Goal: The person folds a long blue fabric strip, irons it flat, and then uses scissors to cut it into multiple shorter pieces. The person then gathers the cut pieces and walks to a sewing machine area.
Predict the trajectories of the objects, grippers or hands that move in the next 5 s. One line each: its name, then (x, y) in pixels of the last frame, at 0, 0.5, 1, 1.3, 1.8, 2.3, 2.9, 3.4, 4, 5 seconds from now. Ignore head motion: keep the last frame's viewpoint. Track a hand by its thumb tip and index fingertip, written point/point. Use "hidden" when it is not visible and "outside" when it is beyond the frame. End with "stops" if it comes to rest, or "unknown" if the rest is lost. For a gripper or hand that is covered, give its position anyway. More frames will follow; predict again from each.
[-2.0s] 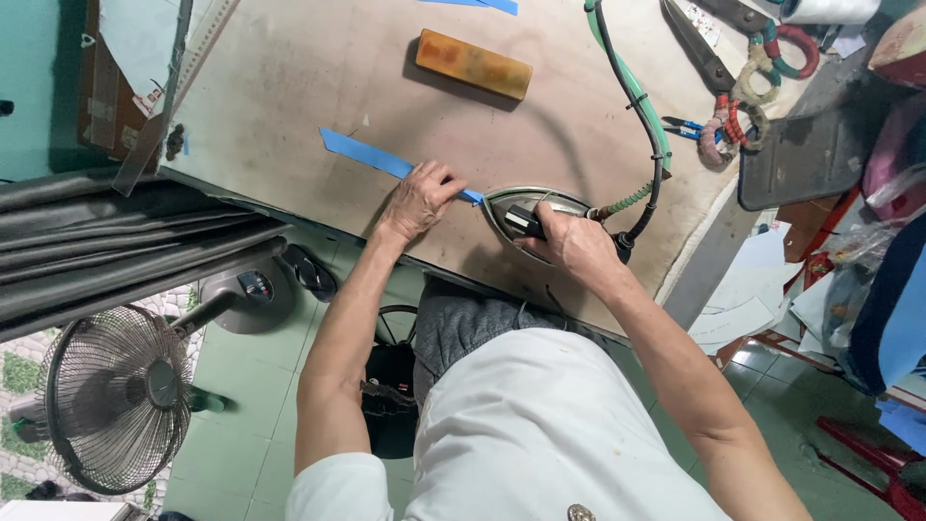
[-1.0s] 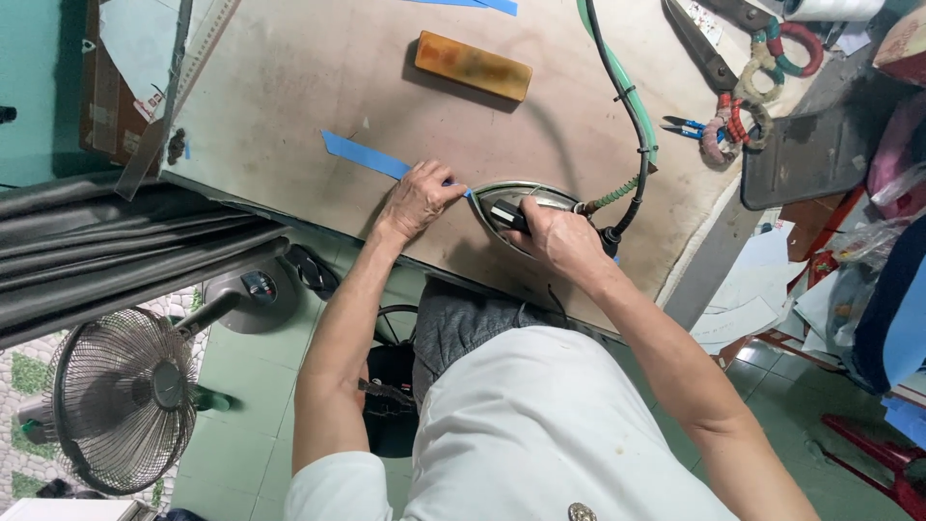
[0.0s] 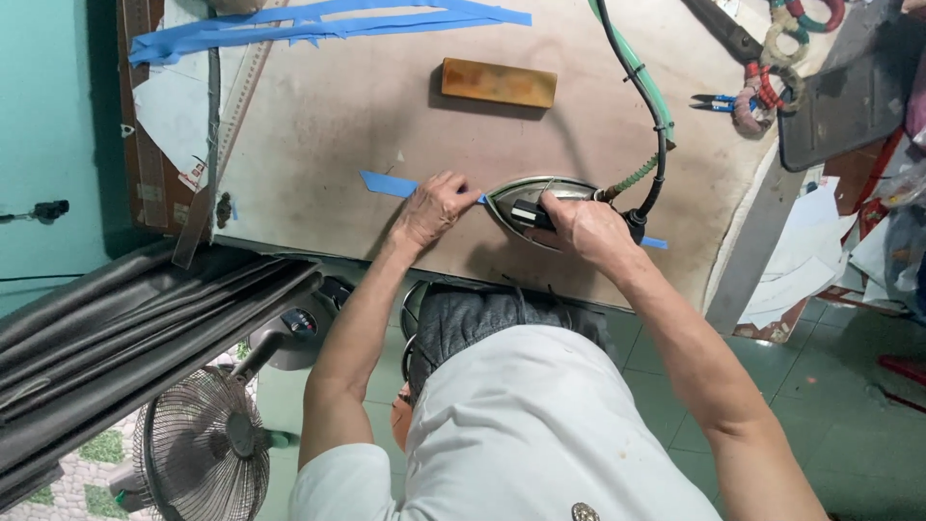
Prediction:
steam iron: (547, 214) (549, 215) (521, 204) (518, 207) (497, 203) (490, 201) (468, 195) (464, 195) (447, 190) (428, 189)
blue fabric strip: (483, 201) (475, 201) (456, 196) (457, 196) (447, 193) (439, 192) (584, 227) (583, 228) (566, 224) (551, 221)
left hand: (468, 192)/(478, 196) (445, 190)/(451, 195) (437, 185)/(447, 188) (420, 182)/(419, 188) (418, 185)/(419, 192) (393, 179)/(398, 184) (388, 175)/(397, 181) (372, 172)/(373, 180) (372, 172)/(377, 178) (351, 170)/(361, 170)
right hand: (534, 238)/(550, 214) (535, 241)/(551, 218) (506, 229)/(522, 207) (504, 231)/(521, 207) (482, 229)/(499, 203) (475, 230)/(492, 201) (451, 219)/(471, 195) (449, 220)/(465, 195) (430, 216)/(447, 191) (411, 214)/(425, 186)

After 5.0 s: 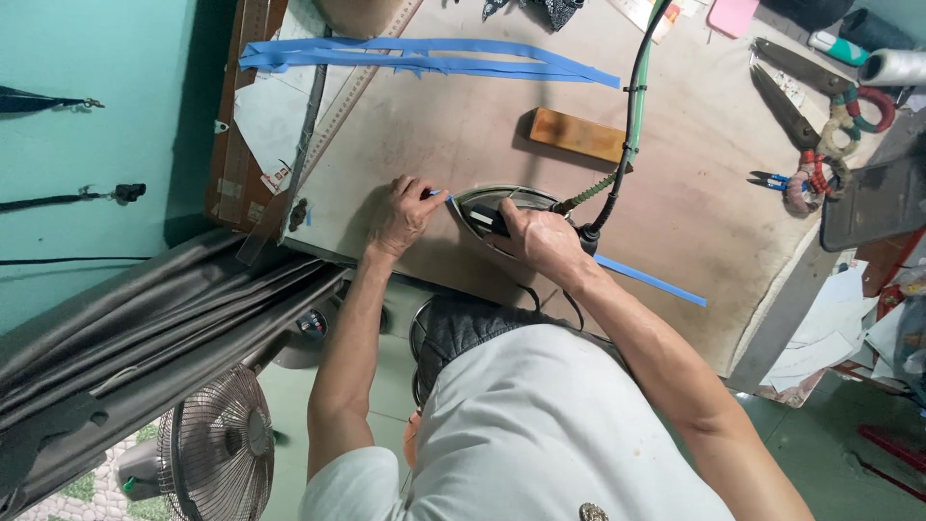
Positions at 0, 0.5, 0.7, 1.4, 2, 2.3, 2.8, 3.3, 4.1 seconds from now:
steam iron: (511, 223) (509, 221) (507, 221) (507, 219) (472, 204) (455, 200) (461, 211) (492, 244) (601, 255)
blue fabric strip: (600, 262) (599, 260) (599, 259) (598, 257) (569, 243) stops
left hand: (436, 193)/(444, 194) (431, 196)/(434, 191) (434, 183)/(424, 186) (435, 189)/(424, 197) (409, 186)/(408, 188) (383, 219)/(391, 219) (376, 204)/(375, 199) (431, 196)/(424, 191) (556, 162)/(576, 137)
right hand: (491, 243)/(508, 220) (490, 242)/(505, 218) (490, 240)/(505, 217) (487, 239)/(503, 217) (451, 221)/(467, 197) (438, 209)/(452, 190) (441, 224)/(448, 212) (473, 245)/(474, 246) (587, 260)/(590, 243)

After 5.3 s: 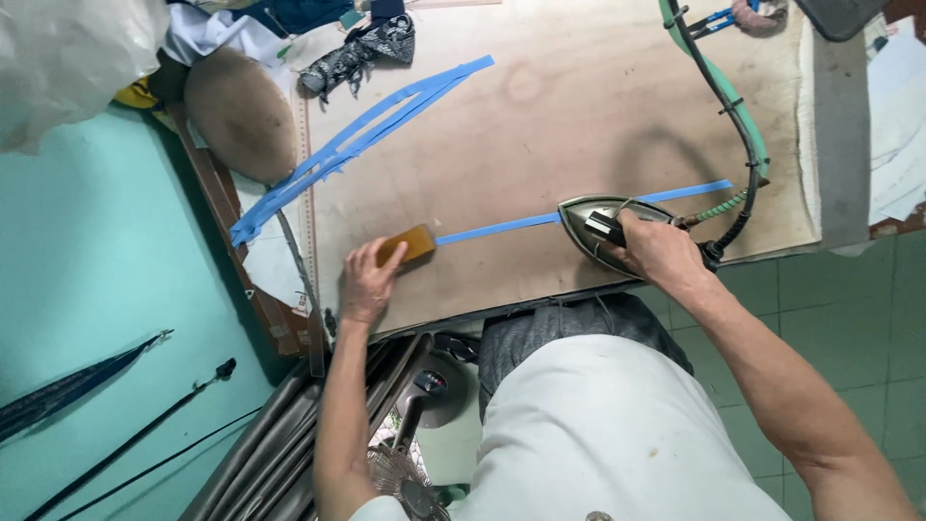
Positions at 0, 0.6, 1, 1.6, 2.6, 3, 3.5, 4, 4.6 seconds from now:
steam iron: (619, 234) (663, 247) (756, 226) (765, 210) outside stops
wooden block: (401, 247) (524, 206) (610, 203) (653, 198) (668, 148) (589, 46) (519, 4) stops
blue fabric strip: (535, 220) (535, 220) (535, 220) (535, 220) (535, 220) (535, 220) (569, 225) (559, 222) (563, 197)
left hand: (395, 262)/(408, 244) (527, 214)/(527, 195) (586, 219)/(617, 202) (628, 220)/(648, 197) (630, 177)/(652, 140) (548, 73)/(592, 28) (493, 64)/(503, 43) (457, 252)/(453, 245) (440, 204)/(446, 203)
right hand: (616, 252)/(627, 233) (666, 265)/(679, 247) (753, 233)/(777, 225) (760, 213)/(786, 201) outside (905, 2)/outside (647, 215)/(649, 196) (650, 206)/(655, 198) (708, 183)/(709, 193)

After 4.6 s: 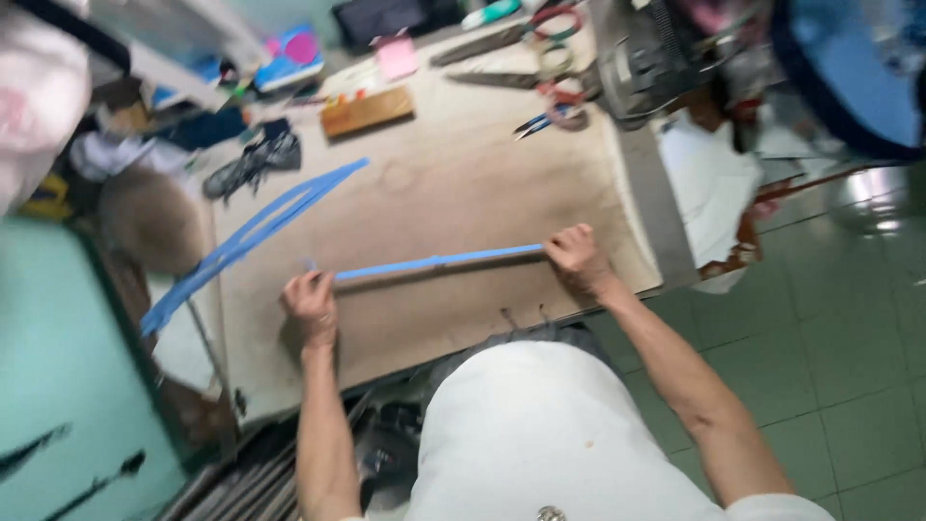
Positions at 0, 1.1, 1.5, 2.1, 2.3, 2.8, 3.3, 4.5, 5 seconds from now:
large shears with red and pink wrapped handles: (532, 82) (529, 81) (521, 96) (538, 257) (521, 263) (528, 265) (526, 268) (551, 164) (546, 174)
blue fabric strip: (437, 262) (426, 288) (426, 283) (424, 283) (423, 283) (420, 283) (420, 283) (443, 286) (347, 355)
left hand: (328, 278)/(334, 276) (443, 287)/(435, 286) (441, 280)/(438, 281) (439, 279)/(434, 279) (439, 278)/(434, 279) (439, 279)/(435, 280) (438, 280)/(434, 280) (366, 289)/(360, 292) (274, 391)/(263, 393)
right hand: (544, 242)/(549, 250) (547, 108)/(555, 95) (549, 129)/(567, 121) (561, 249)/(571, 261) (538, 262)/(552, 270) (547, 271)/(562, 277) (546, 281)/(561, 286) (575, 201)/(588, 189) (380, 167)/(378, 160)

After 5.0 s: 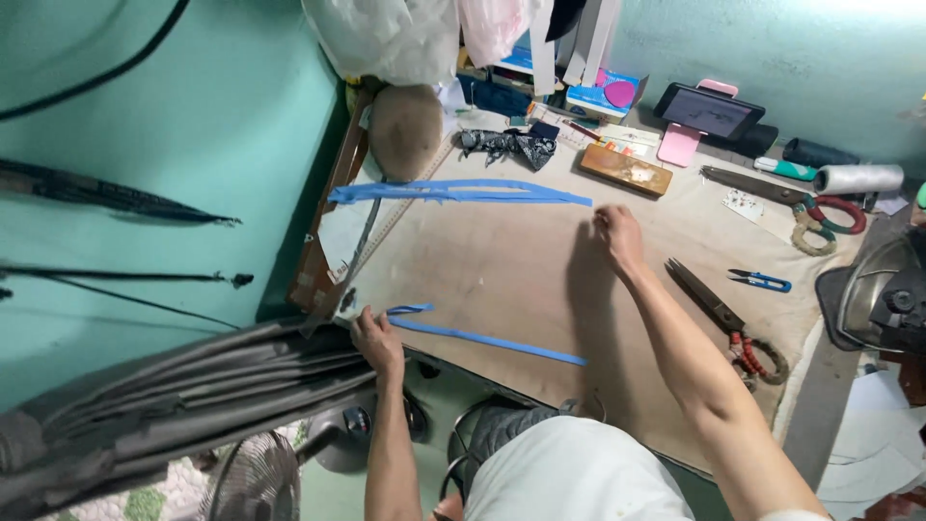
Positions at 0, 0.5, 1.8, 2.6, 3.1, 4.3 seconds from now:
large shears with red and pink wrapped handles: (728, 323) (728, 323) (728, 323) (719, 409) (693, 403) (684, 398)
blue fabric strip: (470, 185) (464, 200) (620, 346) (616, 347) (613, 346) (609, 344)
left hand: (384, 315)/(376, 311) (538, 273)/(544, 272) (581, 329)/(576, 325) (620, 356)/(611, 348) stops
right hand: (599, 220)/(600, 213) (576, 270)/(579, 263) (759, 385)/(766, 375) (753, 418)/(749, 435) (705, 421)/(706, 434) (697, 424)/(702, 441)

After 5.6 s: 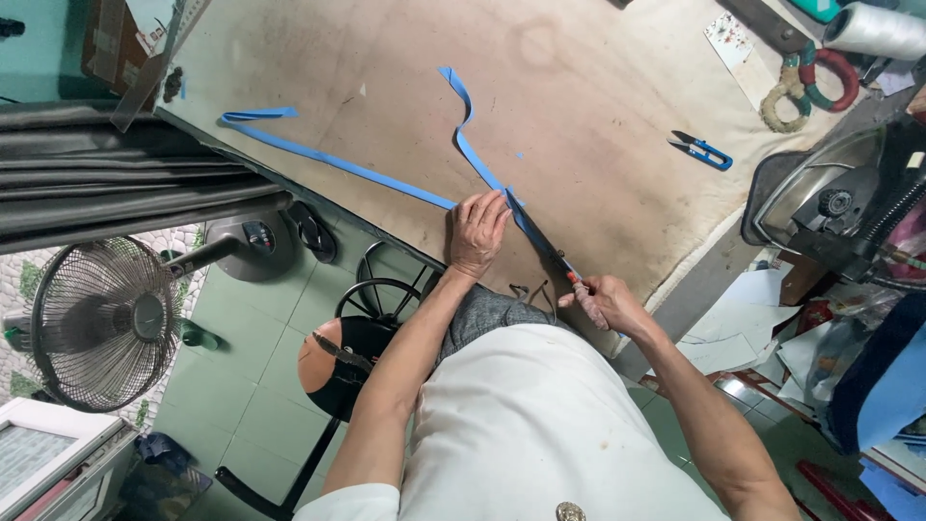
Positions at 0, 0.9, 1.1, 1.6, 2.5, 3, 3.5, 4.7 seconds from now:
large shears with red and pink wrapped handles: (564, 268) (671, 203) (668, 213) (668, 213) (668, 213) (668, 213) (671, 207) (570, 299)
blue fabric strip: (505, 194) (515, 211) (522, 217) (319, 150) (259, 127) stops
blue fabric strip: outside outside outside outside outside (506, 188) (516, 210) (513, 209)
left hand: (510, 211)/(504, 198) (466, 145)/(445, 129) (462, 132)/(457, 132) (187, 76)/(181, 76) (398, 116)/(400, 111) (471, 175)/(475, 165) (526, 222)/(522, 215) (519, 224)/(516, 216)
right hand: (565, 298)/(567, 305) (646, 248)/(666, 239) (613, 297)/(636, 286) (469, 215)/(474, 209) (507, 106)/(511, 94) (580, 315)/(584, 320) (649, 245)/(662, 237) (578, 313)/(572, 329)

